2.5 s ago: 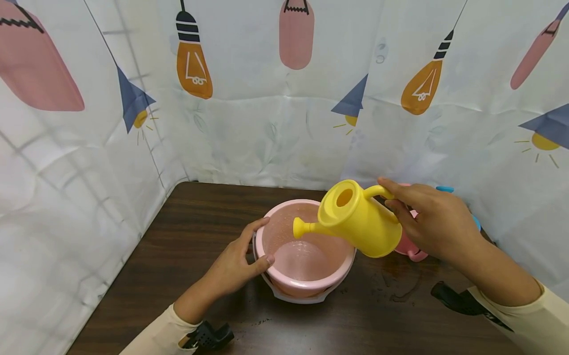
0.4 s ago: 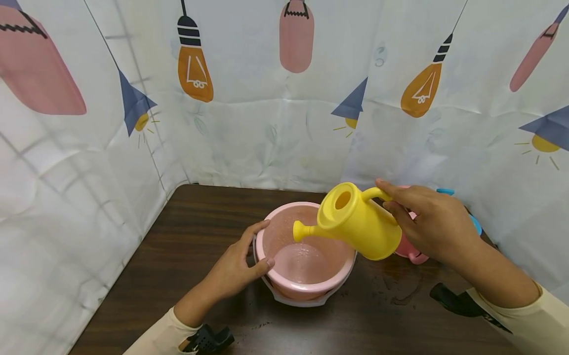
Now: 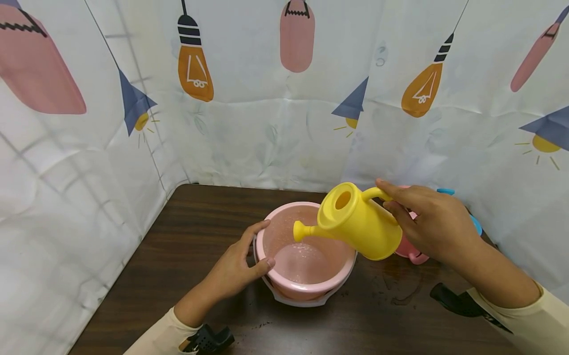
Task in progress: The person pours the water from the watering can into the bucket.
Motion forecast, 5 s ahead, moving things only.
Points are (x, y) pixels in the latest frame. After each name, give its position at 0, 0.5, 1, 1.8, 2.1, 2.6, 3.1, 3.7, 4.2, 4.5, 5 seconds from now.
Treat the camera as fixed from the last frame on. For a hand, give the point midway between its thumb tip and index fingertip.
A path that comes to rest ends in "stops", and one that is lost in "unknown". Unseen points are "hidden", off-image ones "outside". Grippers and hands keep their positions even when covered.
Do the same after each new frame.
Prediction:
yellow watering can: (363, 223) (362, 223) (361, 222) (361, 223) (360, 223) (359, 223) (356, 223) (352, 224) (346, 225) (343, 226) (335, 228)
right hand: (377, 197) (375, 196) (375, 197) (374, 196) (373, 196) (370, 196) (364, 197) (354, 197) (343, 196) (337, 196) (326, 200)

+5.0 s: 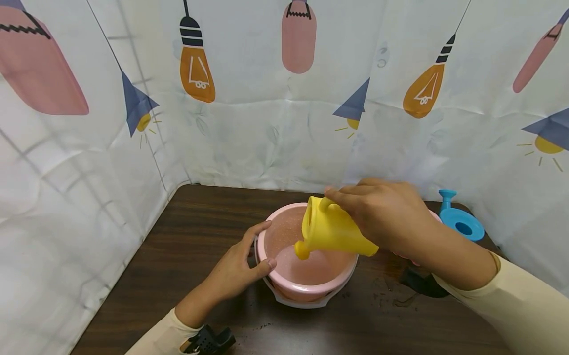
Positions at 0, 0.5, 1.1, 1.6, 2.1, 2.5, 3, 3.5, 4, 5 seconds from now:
yellow watering can: (336, 229) (333, 230) (332, 231) (336, 229) (352, 225) (365, 224) (370, 222) (383, 224) (388, 217) (377, 220)
right hand: (327, 201) (322, 201) (322, 201) (326, 202) (350, 201) (382, 205) (399, 216) (419, 228) (414, 236) (388, 244)

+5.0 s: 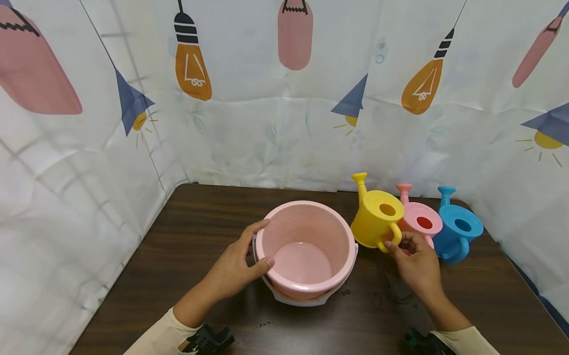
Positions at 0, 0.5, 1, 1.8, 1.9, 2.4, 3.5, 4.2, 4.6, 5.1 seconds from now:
right hand: (387, 241) (383, 245) (381, 247) (378, 250) (379, 250) (387, 248) (428, 246) (425, 251) stops

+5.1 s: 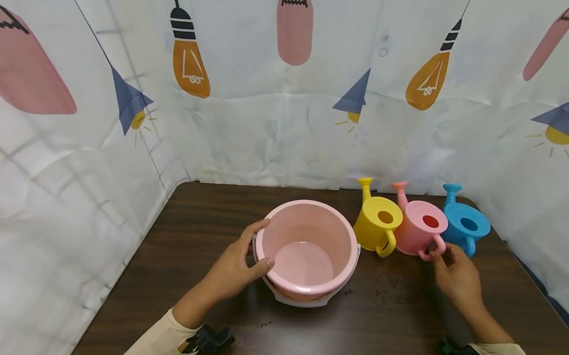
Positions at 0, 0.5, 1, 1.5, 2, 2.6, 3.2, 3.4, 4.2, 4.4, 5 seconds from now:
pink watering can: (421, 227) (421, 227) (427, 221) (437, 214) (445, 210) (442, 206) (429, 209) (425, 210) (406, 216) (402, 218) (392, 221)
right hand: (434, 251) (436, 250) (444, 244) (456, 240) (470, 235) (473, 233) (464, 232) (459, 231) (444, 225) (440, 224) (432, 221)

